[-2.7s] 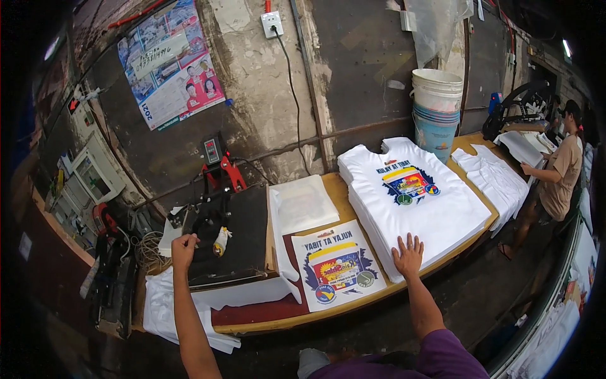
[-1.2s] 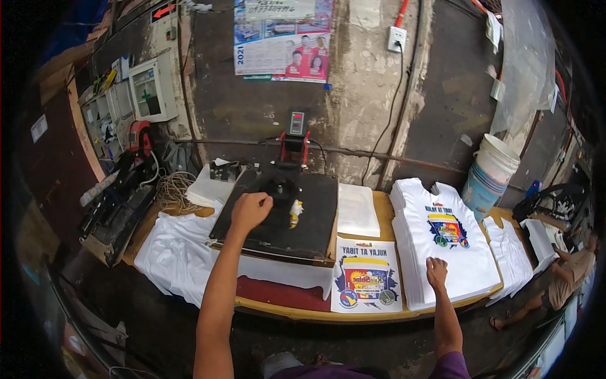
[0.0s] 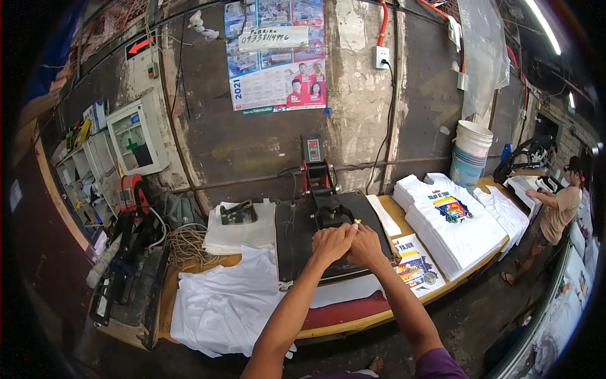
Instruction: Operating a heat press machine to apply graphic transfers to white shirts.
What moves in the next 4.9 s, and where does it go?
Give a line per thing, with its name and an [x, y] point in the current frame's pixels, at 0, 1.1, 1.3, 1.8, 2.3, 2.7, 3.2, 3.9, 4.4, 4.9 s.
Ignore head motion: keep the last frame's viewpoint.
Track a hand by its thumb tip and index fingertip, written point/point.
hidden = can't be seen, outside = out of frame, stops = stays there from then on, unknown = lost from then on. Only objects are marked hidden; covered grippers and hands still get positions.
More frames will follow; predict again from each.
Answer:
heat press lid with handle: [327, 228] [328, 228] [326, 229] [327, 230] [327, 230] [326, 233] [325, 235] [327, 224] [333, 210] [327, 210]
left hand: [354, 227]/[347, 231] [354, 225]/[348, 231] [353, 225]/[347, 231] [353, 225]/[347, 232] [351, 231]/[345, 220] [364, 256]/[357, 235] [365, 252]/[355, 241] [310, 171]/[298, 146] [292, 289]/[289, 271] [311, 293]/[315, 283]
right hand: [350, 250]/[347, 236] [350, 247]/[349, 235] [350, 247]/[348, 237] [351, 249]/[348, 238] [344, 249]/[343, 238] [337, 260]/[338, 250] [336, 267]/[335, 260] [333, 140]/[331, 130] [332, 95]/[332, 77] [375, 290]/[373, 303]

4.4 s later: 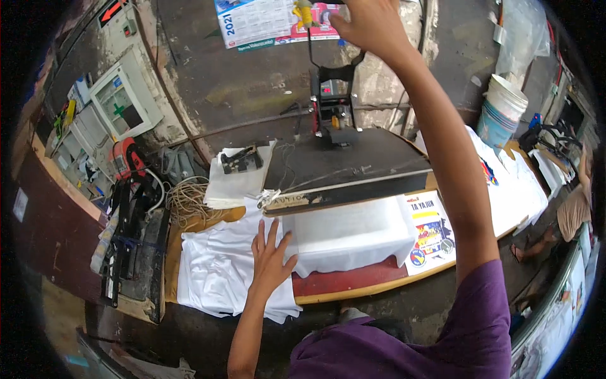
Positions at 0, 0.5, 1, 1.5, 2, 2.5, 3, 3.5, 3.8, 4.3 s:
translucent white sheet: [346, 227] [346, 227] [346, 227] [333, 231] [372, 234] [469, 177] [412, 142] [387, 164] stops
white shirt with printed graphic: [348, 254] [348, 254] [348, 254] [348, 254] [348, 254] [348, 254] [348, 254] [348, 254] [348, 254] [349, 232]
left hand: [293, 260]/[289, 239] [314, 265]/[319, 253] [328, 276]/[329, 273] [282, 258]/[284, 264] [368, 310]/[369, 307] [372, 307]/[373, 304] [376, 299]/[374, 298] [385, 300]/[382, 299] [381, 315]/[377, 313] [237, 277]/[237, 272]
right hand: [337, 18]/outside [386, 265]/[383, 277] [391, 267]/[386, 278] [394, 275]/[388, 281] [435, 235]/[428, 234] [504, 159]/[501, 158] [426, 168]/[426, 164] [387, 195]/[389, 195] [373, 189]/[374, 190] [389, 214]/[380, 225]

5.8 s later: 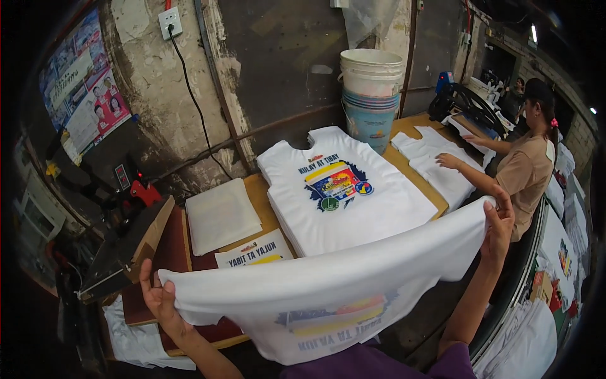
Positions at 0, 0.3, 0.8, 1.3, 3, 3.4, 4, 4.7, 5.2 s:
white shirt with printed graphic: [331, 289] [352, 248] [337, 151] [340, 176] [349, 212] [346, 209] [337, 197] stops
left hand: [168, 285]/[154, 265] [180, 275]/[166, 258] [219, 142]/[203, 132] [278, 214]/[262, 200] [313, 297]/[302, 273] [317, 293]/[307, 269] [329, 245]/[314, 231] [333, 255]/[316, 242] [335, 255]/[318, 244]
right hand: [488, 200]/[494, 186] [479, 161]/[479, 148] [416, 67]/[407, 66] [408, 146]/[404, 139] [426, 211]/[417, 196] [429, 211]/[420, 197] [399, 211]/[398, 194] [313, 151]/[316, 144] [293, 152]/[289, 142]

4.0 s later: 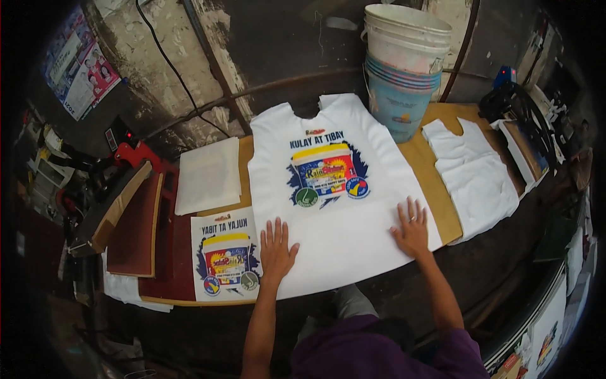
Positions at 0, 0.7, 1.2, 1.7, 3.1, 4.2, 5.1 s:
left hand: [296, 246]/[283, 226] [300, 256]/[287, 235] [301, 257]/[288, 238] [304, 255]/[292, 236] unknown
right hand: [395, 230]/[401, 208] [323, 123]/[330, 115] [295, 121]/[294, 108] [273, 138]/[270, 127] [206, 348]/[204, 345] [137, 314]/[138, 312] [113, 253]/[113, 253]

